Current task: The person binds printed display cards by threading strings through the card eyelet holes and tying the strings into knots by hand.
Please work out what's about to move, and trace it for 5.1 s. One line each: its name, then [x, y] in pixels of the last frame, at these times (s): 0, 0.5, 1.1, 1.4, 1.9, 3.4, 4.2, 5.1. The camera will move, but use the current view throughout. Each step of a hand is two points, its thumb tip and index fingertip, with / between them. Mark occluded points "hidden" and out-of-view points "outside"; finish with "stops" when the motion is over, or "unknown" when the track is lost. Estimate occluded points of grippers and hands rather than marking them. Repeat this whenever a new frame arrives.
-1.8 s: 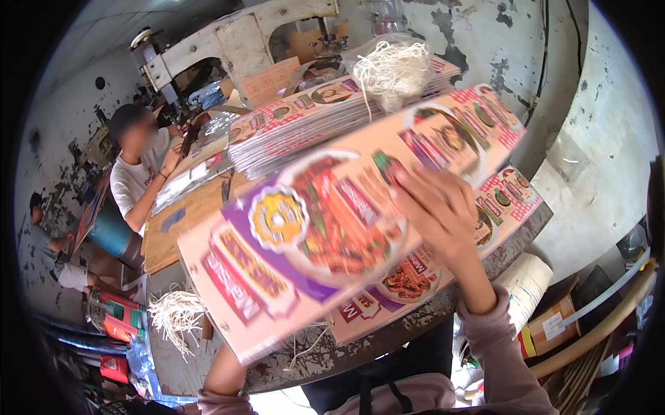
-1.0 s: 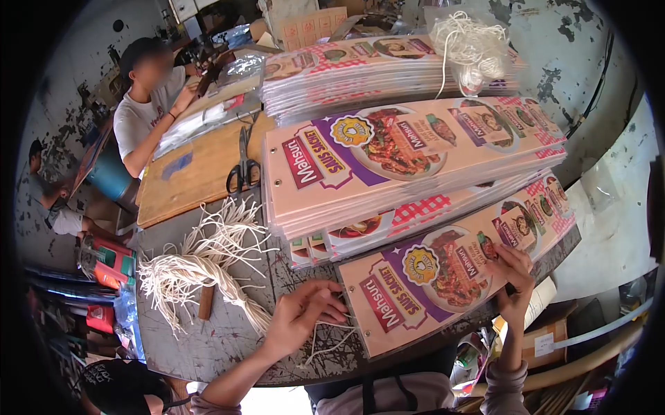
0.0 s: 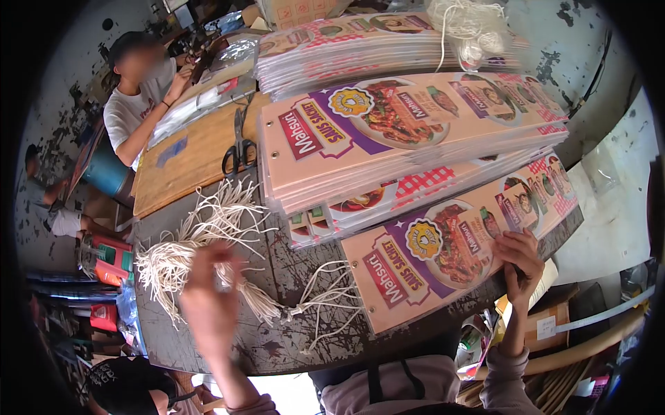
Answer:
white string: hidden hidden [306, 307] [356, 349] hidden [367, 324] [344, 310] [426, 298]
left hand: [234, 263]/[223, 249] [242, 301]/[241, 293] [343, 333]/[341, 330] [406, 390]/[406, 379] [353, 324]/[353, 316] [358, 318]/[369, 315] [248, 266]/[254, 266] [352, 277]/[342, 269]
right hand: [504, 266]/[498, 252] [513, 263]/[508, 253] [451, 317]/[450, 311] [415, 388]/[416, 373] [604, 283]/[603, 250] [376, 330]/[372, 313] [381, 336]/[375, 307] [535, 263]/[531, 215]

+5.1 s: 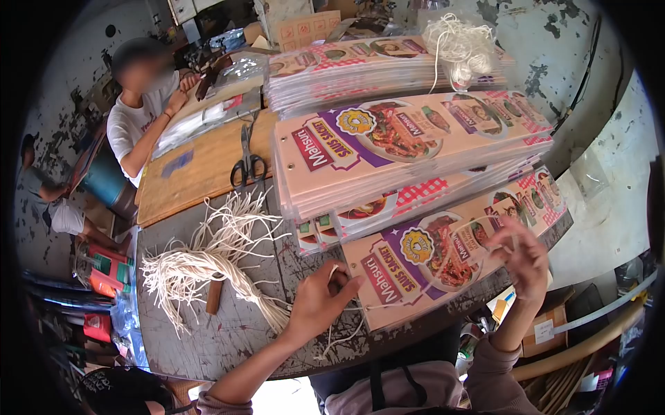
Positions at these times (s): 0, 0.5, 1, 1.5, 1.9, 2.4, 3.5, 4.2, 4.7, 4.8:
wooden-handled awl: [213, 299] [213, 299] [213, 299] [213, 299] [213, 299] [213, 299] [213, 299] [213, 299] [264, 281] [277, 276]
white string: [426, 296] [409, 295] [380, 310] [368, 311] [374, 313] [355, 311] [351, 314] [386, 321] [323, 267] [322, 266]
left hand: [356, 281]/[347, 275] [351, 278]/[353, 274] [354, 280]/[357, 277] [349, 280]/[355, 269] [346, 284]/[352, 273] [349, 284]/[354, 268] [352, 284]/[356, 276] [343, 277]/[347, 273] [342, 278]/[345, 279] [338, 281]/[343, 280]
right hand: [523, 258]/[517, 217] [417, 254]/[398, 248] [371, 275]/[367, 263] [361, 284]/[358, 273] [354, 281]/[360, 270] [356, 287]/[362, 277] [363, 291]/[361, 279] [373, 270]/[382, 249] [209, 310]/[208, 308] [210, 312]/[208, 310]

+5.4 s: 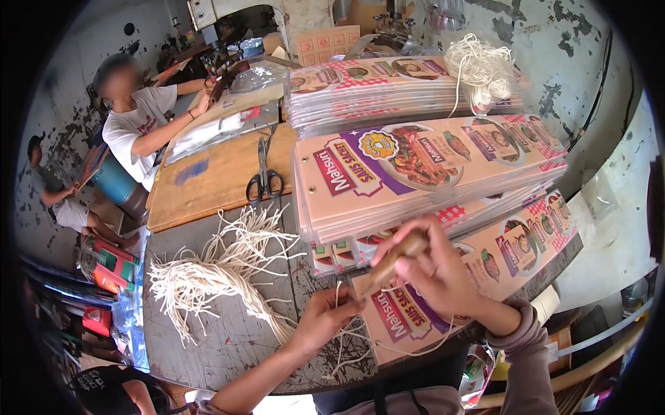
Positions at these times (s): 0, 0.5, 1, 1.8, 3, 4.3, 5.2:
printed Mahsuri display card: [464, 279] [463, 274] [463, 272] [465, 277] [463, 276] [467, 273] [493, 295]
wooden-handled awl: [396, 261] [385, 292] [409, 288] [309, 294] stops
white string: [416, 352] [412, 351] [413, 351] [416, 348] [406, 351] [400, 344] [384, 316]
left hand: [363, 306]/[360, 307] [358, 309]/[361, 309] [360, 310]/[363, 303] [345, 290]/[354, 296] [356, 304]/[362, 300] [347, 292]/[352, 291] [360, 356]/[362, 342]
right hand: [390, 272]/[392, 242] [371, 304]/[372, 276] [388, 305]/[393, 275] [403, 286]/[405, 273] [387, 310]/[375, 295] [367, 330]/[355, 293] [376, 363]/[368, 344]

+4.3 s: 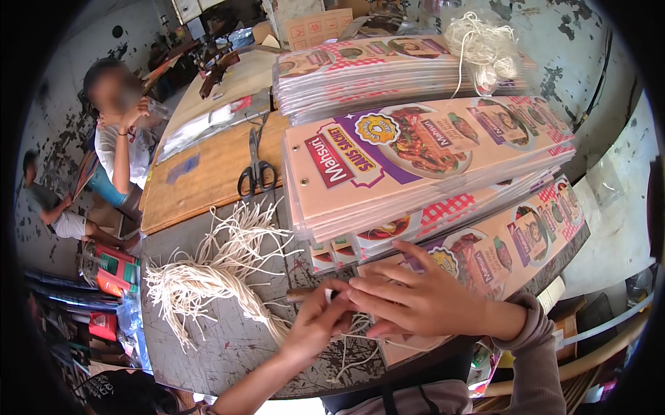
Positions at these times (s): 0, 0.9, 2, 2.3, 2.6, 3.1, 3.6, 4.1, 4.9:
printed Mahsuri display card: [478, 269] [511, 298] [488, 279] [499, 291] [497, 290] [485, 286] [478, 281] [485, 273] [485, 273]
white string: [407, 348] [389, 325] [385, 308] [387, 356] [387, 355] [370, 363] [377, 366] [355, 362] [350, 344]
left hand: [349, 293]/[354, 291] [364, 370]/[366, 353] [302, 372]/[394, 311] [305, 352]/[396, 301] [307, 386]/[337, 324] [365, 387]/[366, 382] [376, 372]/[371, 371] [355, 355]/[356, 350] [338, 348]/[319, 342]
right hand: [371, 333]/[357, 295] [382, 374]/[372, 360] [358, 374]/[364, 371] outside [413, 385]/[415, 391] [375, 401]/[376, 402] [380, 367]/[385, 342] [361, 364]/[363, 351] [372, 344]/[362, 332]

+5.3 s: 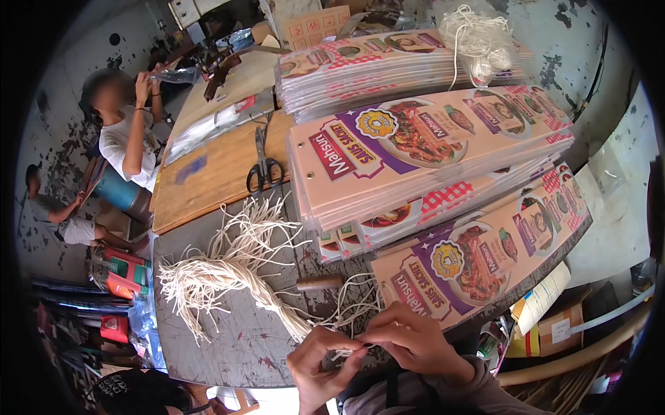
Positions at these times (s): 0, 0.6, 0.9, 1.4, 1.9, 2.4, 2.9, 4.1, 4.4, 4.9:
printed Mahsuri display card: [483, 260] [483, 260] [494, 253] [496, 253] [496, 253] [496, 253] hidden hidden hidden hidden
printed Mahsuri display card: [431, 134] [431, 134] [431, 134] [431, 134] [435, 137] [449, 161] [489, 262] [488, 247] stops
white string: [347, 352] [356, 328] [373, 322] [373, 322] [373, 322] [373, 322] hidden hidden hidden hidden
white string: hidden hidden hidden hidden hidden hidden hidden [310, 341] [410, 337] [471, 299]
left hand: [362, 347]/[352, 342] [310, 353]/[298, 332] [313, 350]/[304, 332] [323, 329]/[318, 311] [325, 300]/[331, 294] [338, 306]/[345, 301] [288, 303]/[297, 286] [290, 334]/[291, 323] [289, 333]/[290, 319] [368, 306]/[369, 299]
right hand: [375, 341]/[361, 333] [383, 356]/[384, 332] [412, 347]/[430, 302] [463, 256]/[466, 224] [417, 184]/[405, 124] [435, 199]/[442, 167] [469, 326]/[479, 293] [332, 378]/[339, 370] [582, 316]/[568, 328] [476, 299]/[476, 293]

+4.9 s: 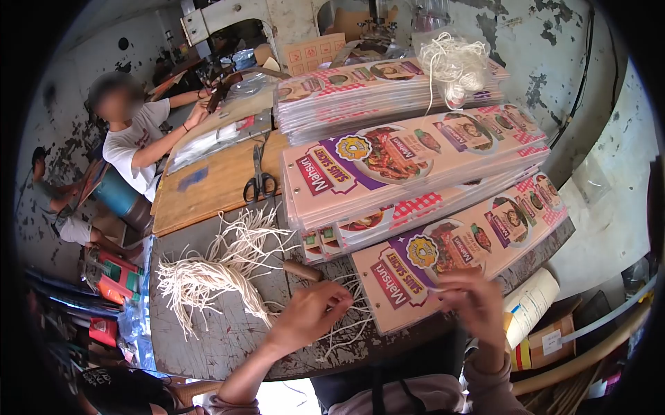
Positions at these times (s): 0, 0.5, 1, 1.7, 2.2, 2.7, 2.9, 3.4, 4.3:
printed Mahsuri display card: [460, 251] [460, 251] [460, 251] [458, 255] [452, 258] [453, 259] [453, 259] [452, 260] [451, 264]
white string: [439, 293] [391, 300] [383, 304] [374, 307] [365, 309] [363, 309] [366, 311] [371, 308] [420, 294]
left hand: [347, 302]/[348, 297] [360, 312]/[357, 302] [365, 317]/[365, 303] [369, 315]/[364, 304] [355, 312]/[354, 303] [361, 315]/[370, 313] [361, 316]/[370, 311] [357, 314]/[358, 312] [300, 300]/[303, 296]
right hand: [443, 294]/[443, 287] [399, 308]/[393, 297] [397, 316]/[387, 303] [389, 316]/[379, 301] [378, 322]/[368, 306] [374, 322]/[369, 306] [372, 318]/[373, 304] [373, 317]/[371, 307] [539, 228]/[534, 251]

